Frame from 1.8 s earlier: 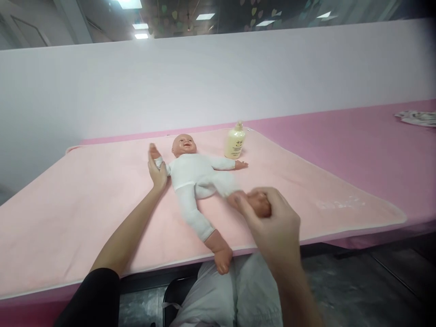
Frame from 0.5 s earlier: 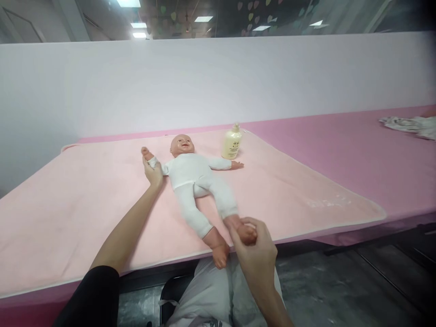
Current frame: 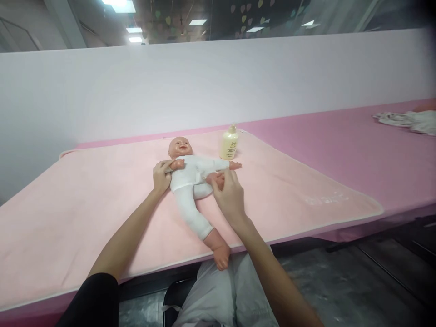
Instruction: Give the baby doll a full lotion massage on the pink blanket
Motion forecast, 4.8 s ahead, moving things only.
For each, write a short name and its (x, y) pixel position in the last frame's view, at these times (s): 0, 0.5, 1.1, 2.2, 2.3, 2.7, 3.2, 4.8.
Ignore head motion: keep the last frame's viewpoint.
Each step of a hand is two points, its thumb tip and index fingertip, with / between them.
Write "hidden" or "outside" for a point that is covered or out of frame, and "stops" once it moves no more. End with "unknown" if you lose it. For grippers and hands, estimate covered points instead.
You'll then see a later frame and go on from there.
left hand: (169, 171)/(175, 160) (161, 165)/(148, 154) (158, 165)/(149, 157) (168, 171)/(171, 160) (163, 165)/(160, 160) (166, 167)/(164, 160) (161, 163)/(159, 161) unknown
right hand: (214, 179)/(217, 180) (225, 190)/(232, 190) (245, 212)/(253, 213) (219, 188)/(225, 191) (236, 218)/(241, 220) (226, 190)/(233, 192) (236, 226)/(242, 230) (236, 212)/(241, 209)

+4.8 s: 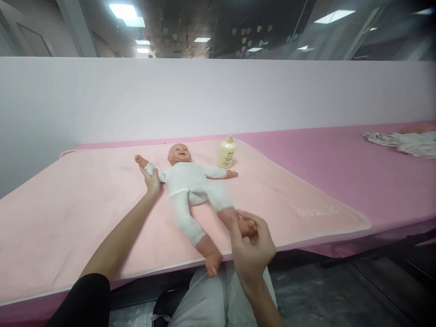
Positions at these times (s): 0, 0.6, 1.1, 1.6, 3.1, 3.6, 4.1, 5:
right hand: (229, 218)/(234, 215) (231, 240)/(234, 241) (239, 199)/(234, 199) (206, 166)/(198, 168) (226, 168)/(230, 172) stops

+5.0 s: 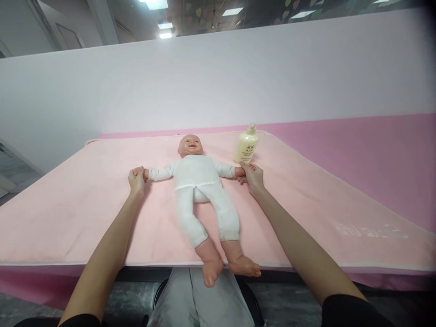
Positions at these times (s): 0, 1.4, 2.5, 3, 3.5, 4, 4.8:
left hand: (143, 167)/(142, 169) (131, 166)/(143, 168) (138, 169)/(143, 170) (139, 166)/(142, 171) (133, 165)/(141, 170) (138, 166)/(142, 170) (141, 168)/(142, 171)
right hand: (240, 162)/(244, 167) (256, 159)/(246, 168) unknown

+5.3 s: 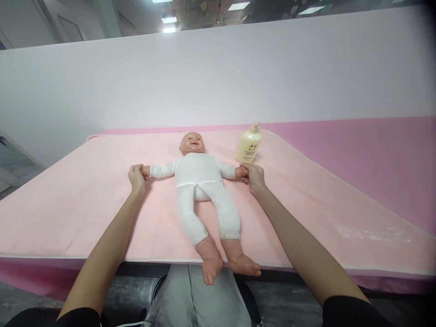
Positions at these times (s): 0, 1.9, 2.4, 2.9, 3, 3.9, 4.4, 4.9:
right hand: (242, 165)/(242, 166) (240, 172)/(239, 162) (243, 167)/(242, 166) (252, 158)/(247, 165) (253, 158)/(248, 164) (242, 163)/(244, 167) stops

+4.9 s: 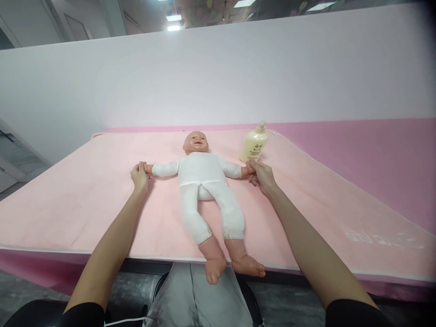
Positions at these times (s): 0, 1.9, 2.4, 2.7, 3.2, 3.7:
right hand: (247, 160)/(247, 166) (249, 165)/(249, 161) (249, 164)/(250, 166) (255, 163)/(253, 166) (255, 162)/(253, 168) (270, 168)/(264, 172)

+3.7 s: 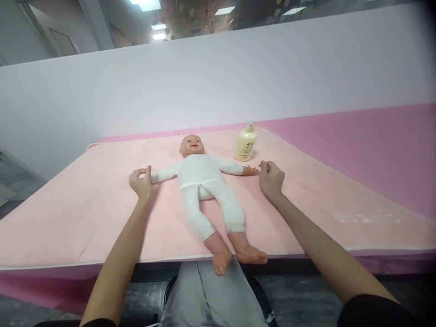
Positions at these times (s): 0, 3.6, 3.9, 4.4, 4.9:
left hand: (147, 167)/(148, 173) (176, 168)/(180, 166) (196, 184)/(200, 174) (196, 191)/(193, 173) (191, 183)/(193, 174)
right hand: (262, 165)/(257, 169) (193, 141)/(209, 135) (193, 145)/(208, 142) (200, 178)/(202, 173) (205, 188)/(203, 187)

